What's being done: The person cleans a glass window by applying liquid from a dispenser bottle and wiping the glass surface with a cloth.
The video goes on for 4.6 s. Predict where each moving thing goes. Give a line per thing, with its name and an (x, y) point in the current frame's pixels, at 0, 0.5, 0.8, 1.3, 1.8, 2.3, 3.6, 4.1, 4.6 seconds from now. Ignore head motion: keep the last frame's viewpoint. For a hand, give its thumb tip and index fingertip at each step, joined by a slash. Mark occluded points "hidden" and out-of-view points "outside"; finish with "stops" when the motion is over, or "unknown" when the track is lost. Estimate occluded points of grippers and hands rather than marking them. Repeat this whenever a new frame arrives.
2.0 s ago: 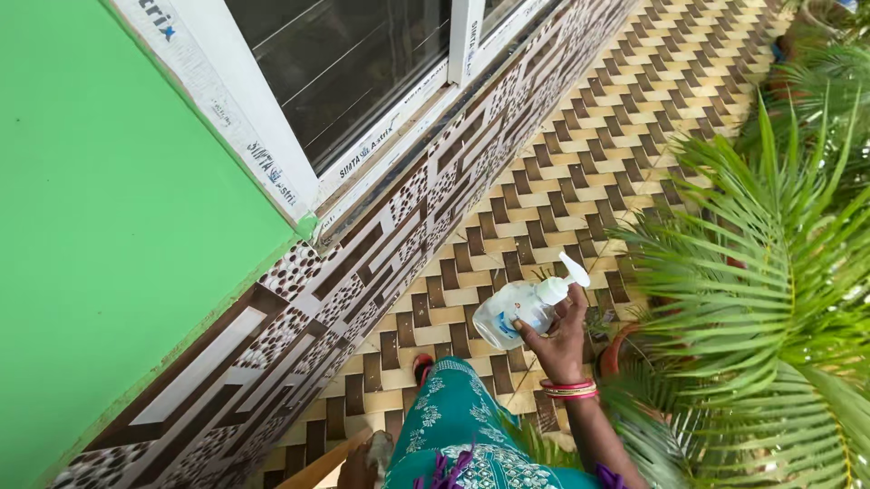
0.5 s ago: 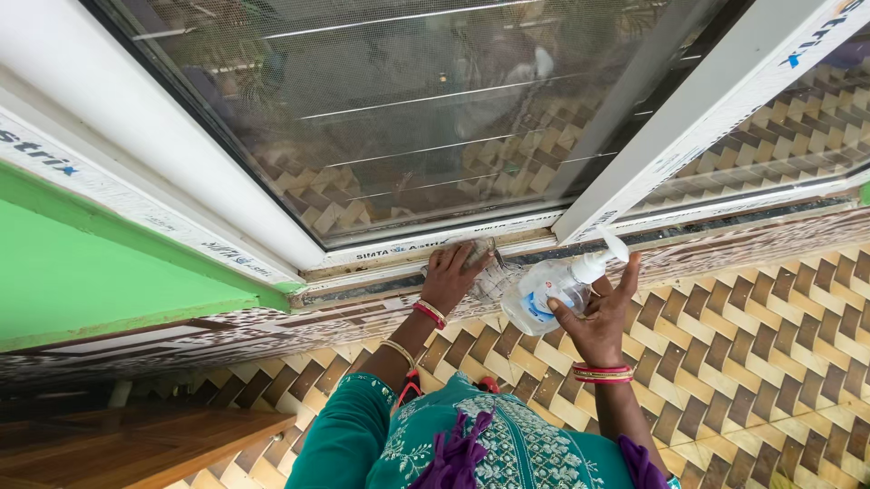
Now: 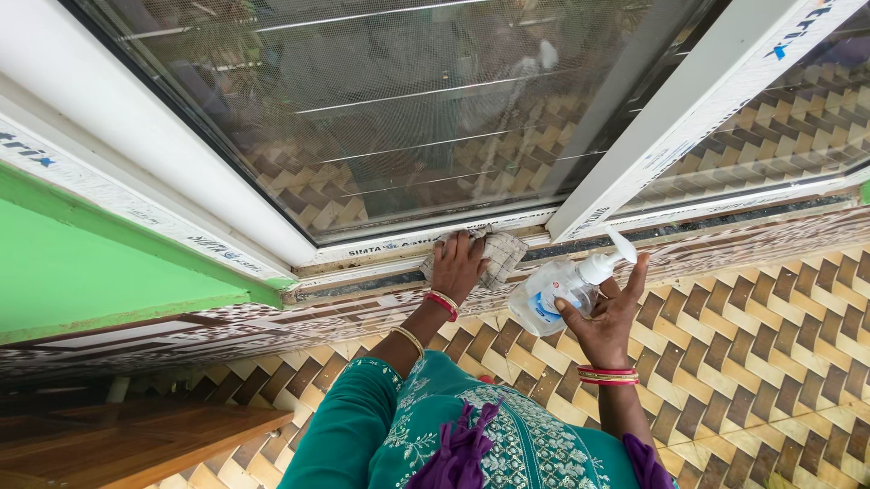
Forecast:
clear pump dispenser bottle: (561, 292) (554, 296) (542, 298) (442, 161) (315, 59) (141, 88) (679, 38) (638, 27) (653, 38)
white checked cloth: (489, 255) (489, 259) (482, 261) (461, 290) stops
left hand: (488, 262)/(480, 237) (482, 262)/(480, 240) (478, 265)/(471, 234) (357, 223)/(310, 167) (350, 220)/(313, 174) (351, 223)/(312, 178) (355, 220)/(319, 172) unknown
right hand: (560, 305)/(646, 259) (555, 306)/(642, 262) (542, 311)/(632, 261) (440, 177)/(548, 45) (339, 65)/outside (193, 89)/outside (683, 31)/outside (637, 38)/outside (630, 26)/outside

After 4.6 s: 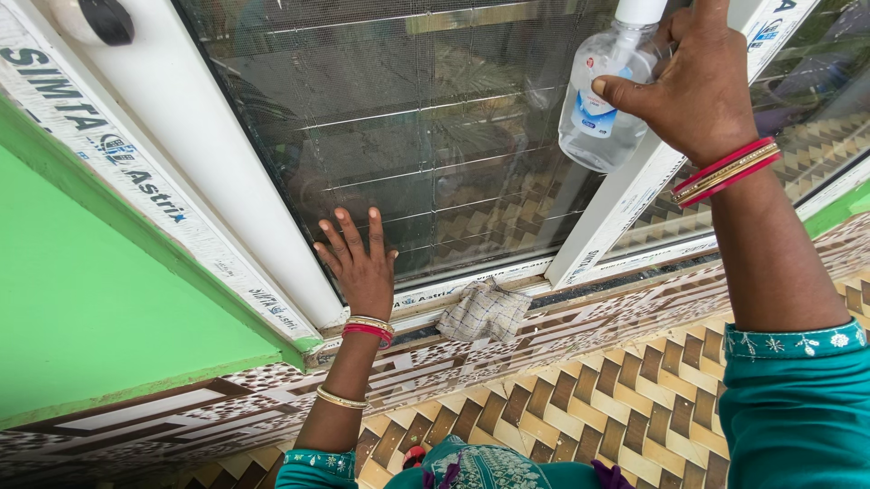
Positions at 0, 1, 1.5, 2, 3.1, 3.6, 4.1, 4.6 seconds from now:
clear pump dispenser bottle: (614, 84) (589, 172) (587, 203) (478, 230) (411, 261) (396, 250) (447, 290) (523, 275)
left hand: (397, 252)/(374, 210) (396, 255)/(374, 213) (394, 255)/(372, 215) (385, 260)/(371, 222) (376, 274)/(359, 233) unknown
right hand: (599, 80)/(670, 5) (578, 174)/(626, 63) (576, 204)/(626, 111) (471, 240)/(482, 152) (405, 275)/(390, 201) (391, 259)/(360, 183) (439, 291)/(433, 229) (515, 276)/(538, 215)

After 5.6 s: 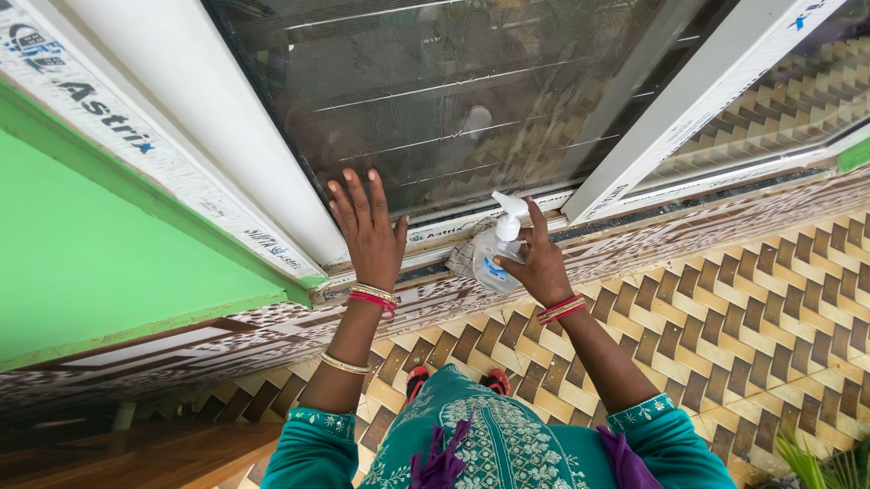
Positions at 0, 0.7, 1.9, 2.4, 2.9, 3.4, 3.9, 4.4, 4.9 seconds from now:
clear pump dispenser bottle: (499, 251) (634, 239) (639, 214) (639, 212) (627, 205) stops
white checked cloth: (465, 259) (465, 259) (465, 259) (465, 259) (465, 259) (482, 243) (414, 98) (377, 53) outside
left hand: (408, 216)/(376, 175) (624, 253)/(621, 228) (628, 234)/(617, 221) (628, 232)/(614, 220) (611, 259)/(604, 243) (476, 258)/(486, 233) (404, 136)/(395, 103) (387, 95)/(321, 21) outside
right hand: (496, 263)/(537, 198) (637, 257)/(651, 228) (647, 229)/(667, 207) (645, 226)/(665, 207) (623, 265)/(633, 251) (500, 265)/(507, 239) (449, 129)/(450, 94) (380, 67)/(377, 11) outside

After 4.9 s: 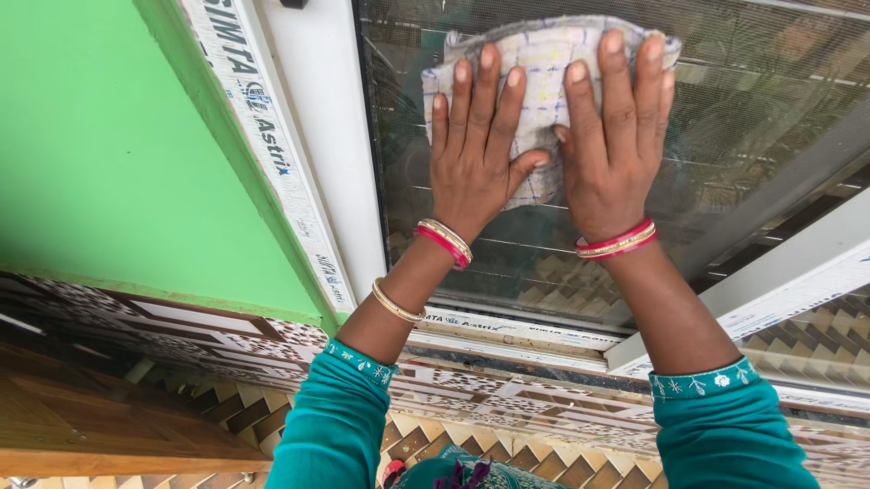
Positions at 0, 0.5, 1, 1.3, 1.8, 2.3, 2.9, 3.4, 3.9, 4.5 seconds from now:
white checked cloth: (544, 92) (515, 64) (504, 56) (499, 23) (497, 70) (545, 79) (590, 131) (673, 96) (763, 82) (742, 144)
left hand: (551, 153)/(518, 71) (517, 107)/(465, 48) (498, 92)/(469, 13) (494, 78)/(447, 5) (497, 123)/(459, 42) (538, 134)/(510, 46) (586, 172)/(578, 93) (657, 156)/(662, 65) (735, 143)/(756, 45) (758, 177)/(801, 94)
right hand: (559, 129)/(574, 75) (528, 89)/(535, 26) (517, 89)/(530, 23) (520, 72)/(529, 8) (512, 107)/(525, 44) (555, 114)/(589, 49) (597, 162)/(642, 102) (688, 144)/(755, 75) (778, 130)/(868, 64) (753, 168)/(841, 128)

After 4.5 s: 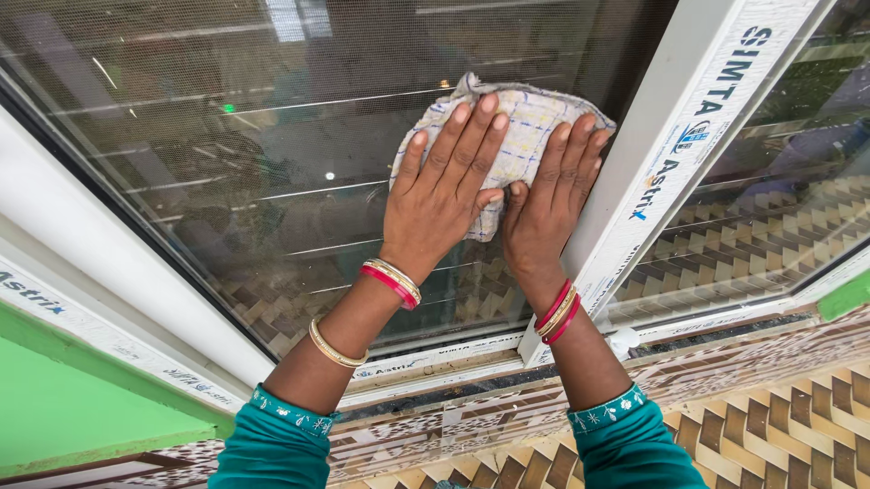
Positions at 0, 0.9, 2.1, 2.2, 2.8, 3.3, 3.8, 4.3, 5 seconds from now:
white checked cloth: (513, 147) (503, 244) (424, 239) (418, 279) (355, 207) (289, 207) (321, 304) (302, 241) (372, 207)
left hand: (517, 179)/(507, 105) (496, 269)/(501, 226) (418, 267)/(400, 229) (414, 298)/(400, 265) (351, 246)/(314, 202) (294, 243)/(242, 202) (330, 320)/(289, 300) (311, 278)/(264, 248) (369, 249)/(330, 216)
right hand: (518, 169)/(565, 118) (511, 259)/(544, 229) (434, 260)/(454, 222) (429, 291)/(445, 260) (374, 238)/(387, 187) (325, 229)/(313, 179) (349, 312)/(323, 290) (342, 254)/(318, 224) (408, 226)/(393, 193)

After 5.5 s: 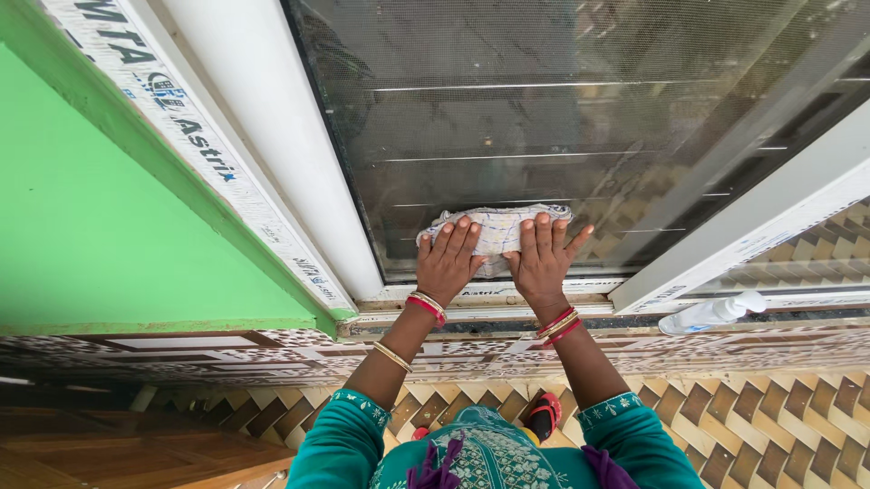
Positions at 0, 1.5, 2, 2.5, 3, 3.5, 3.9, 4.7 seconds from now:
white checked cloth: (498, 234) (599, 236) (722, 161) (625, 255) (606, 261) (629, 146) (534, 264) (476, 269)
left hand: (486, 254)/(478, 223) (573, 258)/(595, 229) (672, 195)/(709, 149) (580, 266)/(619, 250) (565, 272)/(598, 254) (580, 192)/(589, 149) (512, 280)/(521, 258) (473, 283)/(459, 257)
right hand: (507, 251)/(528, 217) (595, 260)/(638, 231) (714, 192)/(795, 150) (629, 266)/(674, 249) (606, 273)/(652, 256) (624, 181)/(696, 136) (527, 279)/(565, 256) (479, 278)/(499, 252)

